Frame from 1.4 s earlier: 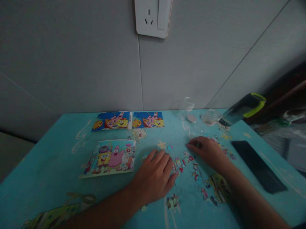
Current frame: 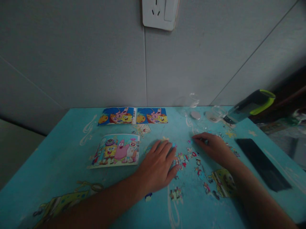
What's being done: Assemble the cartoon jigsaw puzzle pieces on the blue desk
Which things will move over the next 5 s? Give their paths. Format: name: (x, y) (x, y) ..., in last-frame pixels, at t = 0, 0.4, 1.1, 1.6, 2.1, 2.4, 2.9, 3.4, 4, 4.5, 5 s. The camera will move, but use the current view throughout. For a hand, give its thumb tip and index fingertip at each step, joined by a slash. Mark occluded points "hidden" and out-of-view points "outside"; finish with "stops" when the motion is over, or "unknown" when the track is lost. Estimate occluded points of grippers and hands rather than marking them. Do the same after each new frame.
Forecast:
right hand: (197, 140)/(193, 139) (198, 140)/(194, 138) (189, 143)/(190, 142) (194, 143)/(189, 135) (194, 143)/(189, 138) (194, 143)/(189, 137) (194, 141)/(193, 143) (197, 138)/(204, 147) (198, 140)/(197, 142) (198, 141)/(196, 142) (195, 145)/(195, 144)

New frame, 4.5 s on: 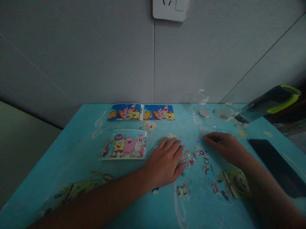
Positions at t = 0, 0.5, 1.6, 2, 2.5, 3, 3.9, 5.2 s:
left hand: (187, 166)/(185, 149) (187, 166)/(184, 148) (186, 165)/(185, 149) (186, 165)/(185, 149) (186, 165)/(186, 149) (186, 164)/(185, 149) (183, 165)/(187, 159) (153, 209)/(153, 206)
right hand: (206, 140)/(204, 141) (203, 144)/(203, 142) (202, 141)/(198, 135) (200, 142)/(196, 137) (203, 141)/(198, 137) (202, 140)/(196, 138) (205, 138)/(199, 138) (202, 139)/(197, 138)

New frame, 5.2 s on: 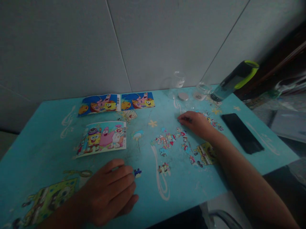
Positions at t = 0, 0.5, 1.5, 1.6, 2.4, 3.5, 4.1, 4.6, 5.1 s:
left hand: (134, 190)/(135, 188) (135, 189)/(135, 187) (135, 186)/(134, 186) (135, 186)/(135, 186) (152, 188)/(159, 167) (149, 184)/(158, 168) (149, 182)/(157, 169) (149, 183)/(157, 168) (144, 176)/(154, 164)

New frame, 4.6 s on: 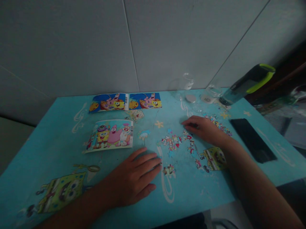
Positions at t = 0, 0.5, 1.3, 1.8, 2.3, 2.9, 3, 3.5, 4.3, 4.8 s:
left hand: (154, 184)/(163, 169) (150, 176)/(160, 164) (140, 161)/(151, 151) (141, 162)/(151, 153) (144, 163)/(152, 155) (140, 158)/(143, 156) (142, 161)/(141, 162) (147, 175)/(141, 179) (149, 182)/(136, 185) (147, 179)/(137, 183)

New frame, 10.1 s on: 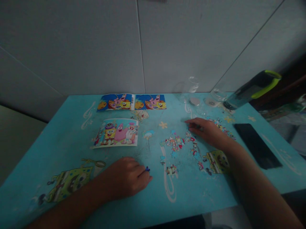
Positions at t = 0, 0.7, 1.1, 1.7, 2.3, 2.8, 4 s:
right hand: (192, 129)/(185, 122) (195, 129)/(191, 126) (191, 130)/(188, 126) (192, 130)/(188, 126) (191, 131)/(189, 128) (191, 131)/(190, 128) (191, 130)/(189, 125)

